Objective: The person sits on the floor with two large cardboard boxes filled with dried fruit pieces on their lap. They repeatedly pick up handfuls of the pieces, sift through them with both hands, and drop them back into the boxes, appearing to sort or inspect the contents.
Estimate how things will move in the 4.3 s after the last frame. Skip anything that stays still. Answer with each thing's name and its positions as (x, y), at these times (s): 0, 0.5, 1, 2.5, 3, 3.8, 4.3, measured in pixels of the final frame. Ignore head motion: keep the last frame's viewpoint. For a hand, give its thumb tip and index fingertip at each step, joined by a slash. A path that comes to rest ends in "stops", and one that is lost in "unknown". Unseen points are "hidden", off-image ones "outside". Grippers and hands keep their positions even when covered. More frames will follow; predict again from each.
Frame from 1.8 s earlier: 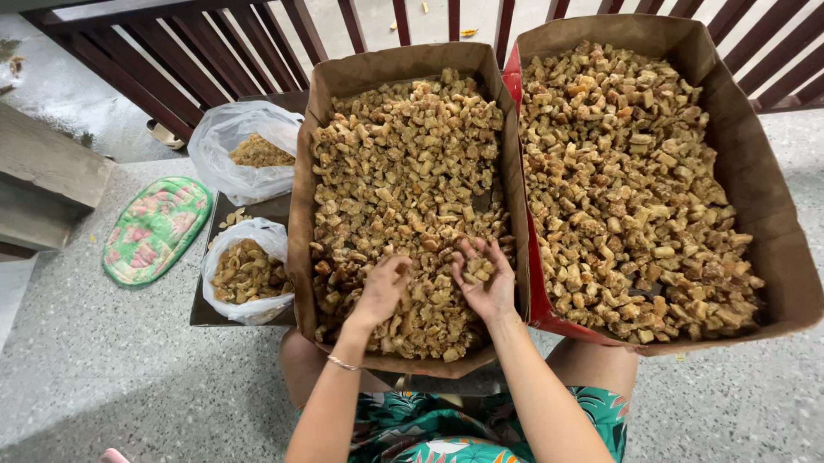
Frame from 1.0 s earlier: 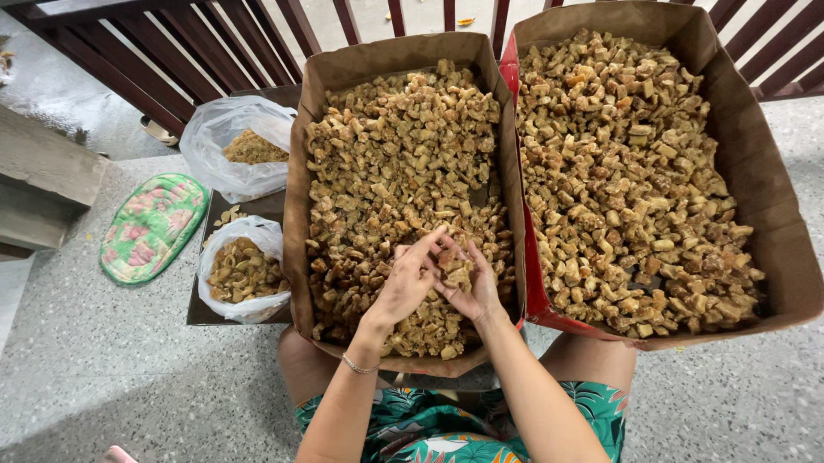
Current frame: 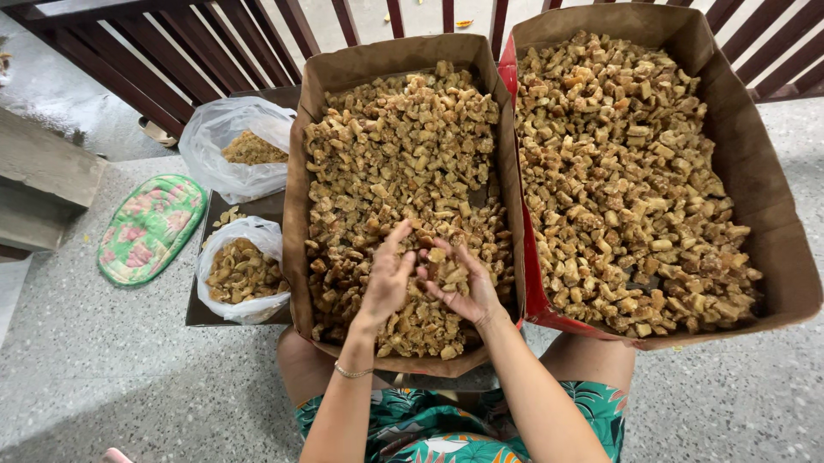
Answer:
handful of golden dried pieces: (448, 270) (573, 222) hidden hidden hidden hidden hidden
handful of golden dried pieces: hidden hidden hidden (424, 264) (447, 266) (431, 260) (453, 265)
left hand: (413, 253)/(410, 220) (426, 319)/(402, 271) (436, 324)/(420, 270) (398, 254)/(404, 246) (436, 248)/(442, 245) (419, 257)/(425, 251) (441, 259)/(450, 248)
right hand: (463, 244)/(433, 238) (587, 206)/(588, 200) (498, 221)/(489, 217) (475, 239)/(440, 233) (472, 239)/(437, 244) (449, 254)/(440, 249) (478, 237)/(440, 240)

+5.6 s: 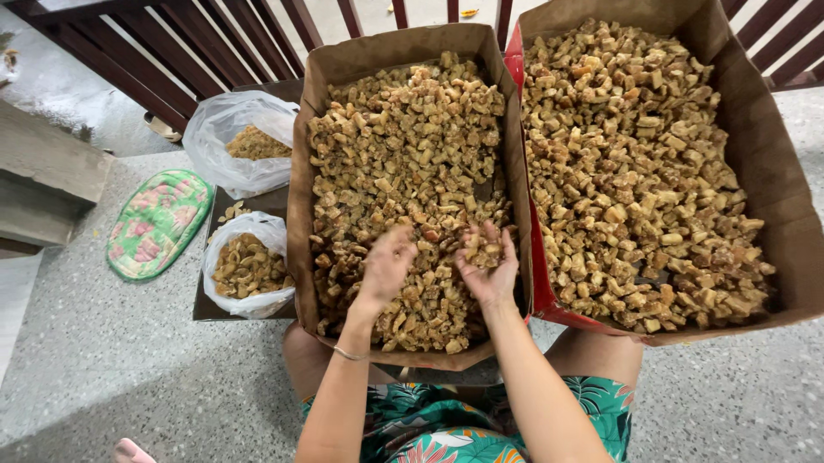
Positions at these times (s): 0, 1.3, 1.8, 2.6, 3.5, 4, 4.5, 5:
handful of golden dried pieces: (482, 250) (464, 253) (459, 259) (459, 259) (473, 250) (463, 258) stops
left hand: (417, 245)/(411, 225) (439, 239)/(447, 223) (440, 223)/(444, 229) (443, 225)/(436, 201) (401, 287)/(405, 272) (438, 250)/(442, 248) (437, 256)/(438, 254) (456, 255)/(468, 232)
right hand: (504, 232)/(487, 223) (486, 233)/(464, 226) (482, 238)/(457, 226) (481, 238)/(455, 227) (496, 234)/(478, 216) (484, 240)/(460, 223) (485, 238)/(464, 222) (485, 232)/(459, 225)

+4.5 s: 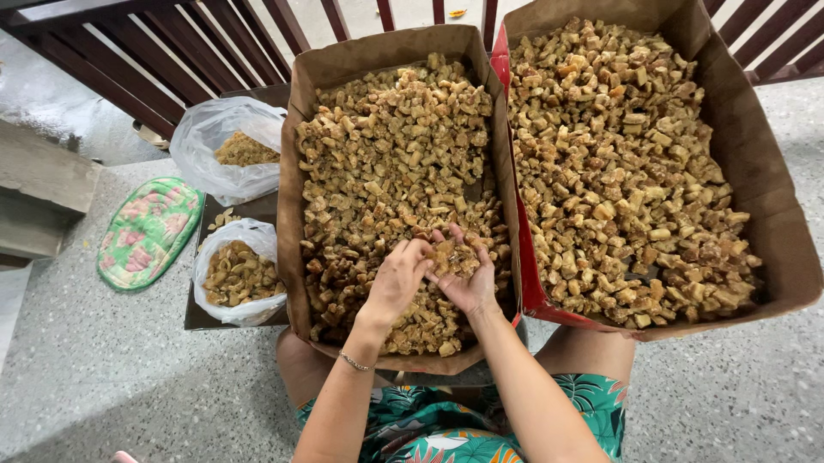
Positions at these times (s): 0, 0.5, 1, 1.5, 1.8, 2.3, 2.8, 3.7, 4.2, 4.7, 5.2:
handful of golden dried pieces: (455, 257) (459, 259) (472, 245) (635, 209) hidden hidden hidden hidden hidden hidden hidden
handful of golden dried pieces: hidden hidden hidden hidden hidden (418, 269) (469, 256) (476, 251) (438, 268) stops
left hand: (427, 259)/(428, 256) (446, 257)/(457, 234) (413, 297)/(402, 270) (390, 293)/(387, 269) (408, 291)/(402, 275) (409, 271)/(416, 260) (424, 231)/(422, 210) (404, 290)/(408, 265) (419, 256)/(428, 243) (433, 236)/(445, 227) (422, 236)/(432, 233)
right hand: (475, 239)/(454, 224) (475, 233)/(449, 227) (498, 226)/(482, 231) (677, 169)/(680, 169) (556, 187)/(555, 188) (432, 266)/(421, 254) (476, 233)/(465, 240) (486, 235)/(478, 230) (457, 238)/(432, 237) (467, 236)/(437, 239) (470, 235)/(434, 237)

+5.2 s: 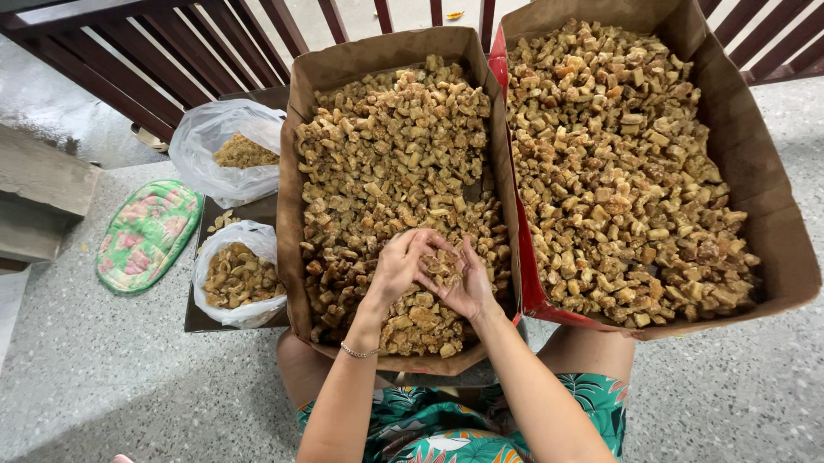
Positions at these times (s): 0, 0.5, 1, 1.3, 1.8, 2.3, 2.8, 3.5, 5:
handful of golden dried pieces: (442, 268) (446, 268) (444, 265) (442, 268) (446, 266) (439, 266) (473, 258) (473, 260) (455, 259)
single pale dried piece: hidden (426, 261) (410, 258) (299, 265) hidden hidden hidden hidden hidden
left hand: (421, 236)/(431, 233) (424, 265)/(423, 248) (406, 268)/(407, 254) (299, 279)/(293, 266) (198, 272)/(192, 266) (398, 217)/(419, 215) (430, 283)/(433, 259) (421, 253)/(426, 225) (441, 243)/(448, 237)
right hand: (470, 235)/(433, 236) (475, 236)/(435, 236) (462, 241)/(435, 233) (442, 254)/(430, 237) (456, 241)/(438, 241) (470, 237)/(434, 234) (493, 236)/(473, 231) (498, 234)/(472, 230) (470, 239)/(455, 236)

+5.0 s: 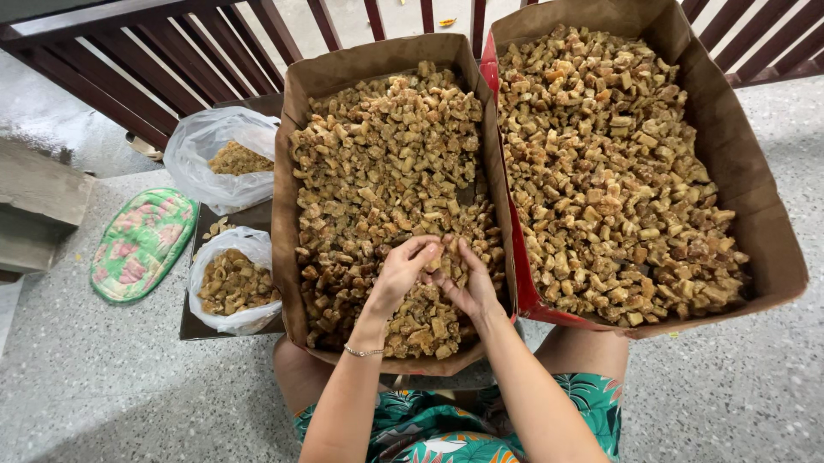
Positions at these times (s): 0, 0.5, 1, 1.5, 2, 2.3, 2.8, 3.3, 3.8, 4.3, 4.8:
handful of golden dried pieces: (448, 261) (453, 261) (458, 261) (456, 260) (589, 204) hidden hidden hidden hidden hidden hidden
left hand: (433, 245)/(441, 239) (421, 241)/(439, 244) (449, 251)/(460, 235) (426, 242)/(428, 221) (413, 284)/(387, 259) (436, 293)/(403, 250) (398, 294)/(395, 249) (411, 283)/(395, 247) (400, 287)/(395, 244) (413, 283)/(406, 255) (401, 277)/(399, 250)
right hand: (462, 241)/(447, 238) (483, 235)/(458, 231) (481, 238)/(448, 237) (476, 238)/(455, 231) (648, 185)/(600, 183) (609, 169)/(609, 165) (424, 260)/(416, 249) (425, 264)/(416, 246) (419, 268)/(416, 260) (421, 262)/(418, 268) (448, 246)/(429, 247)

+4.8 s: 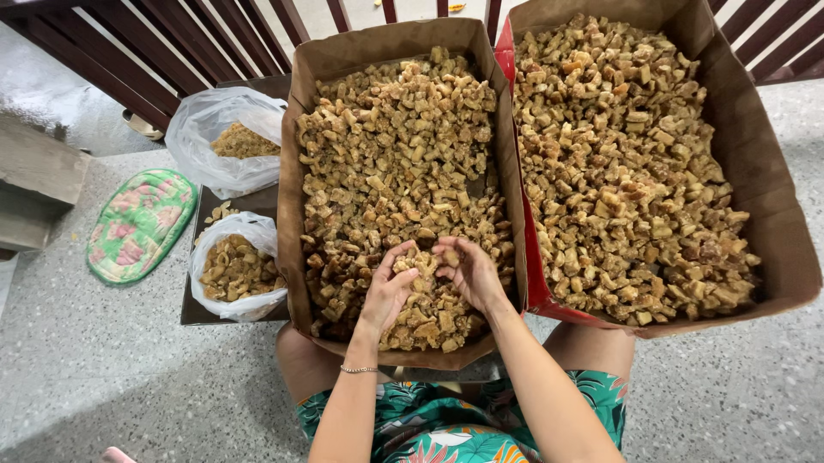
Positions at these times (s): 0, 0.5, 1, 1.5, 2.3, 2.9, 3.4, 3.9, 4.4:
handful of golden dried pieces: (417, 266) (415, 265) (425, 263) (418, 261) (423, 269) (434, 270) (439, 271) (445, 265) (452, 263)
left hand: (415, 270)/(414, 243) (420, 267)/(415, 242) (421, 266)/(417, 240) (422, 261)/(416, 236) (425, 261)/(425, 237) (436, 280)/(435, 234) (429, 255)/(436, 249) (429, 246)/(430, 237) (443, 257)/(432, 238)
right hand: (463, 241)/(443, 242) (428, 267)/(425, 252) (469, 234)/(451, 254) (440, 258)/(434, 251) (441, 257)/(432, 250) (452, 254)/(439, 253) (454, 247)/(445, 249) (455, 252)/(447, 249) (461, 248)/(451, 248)

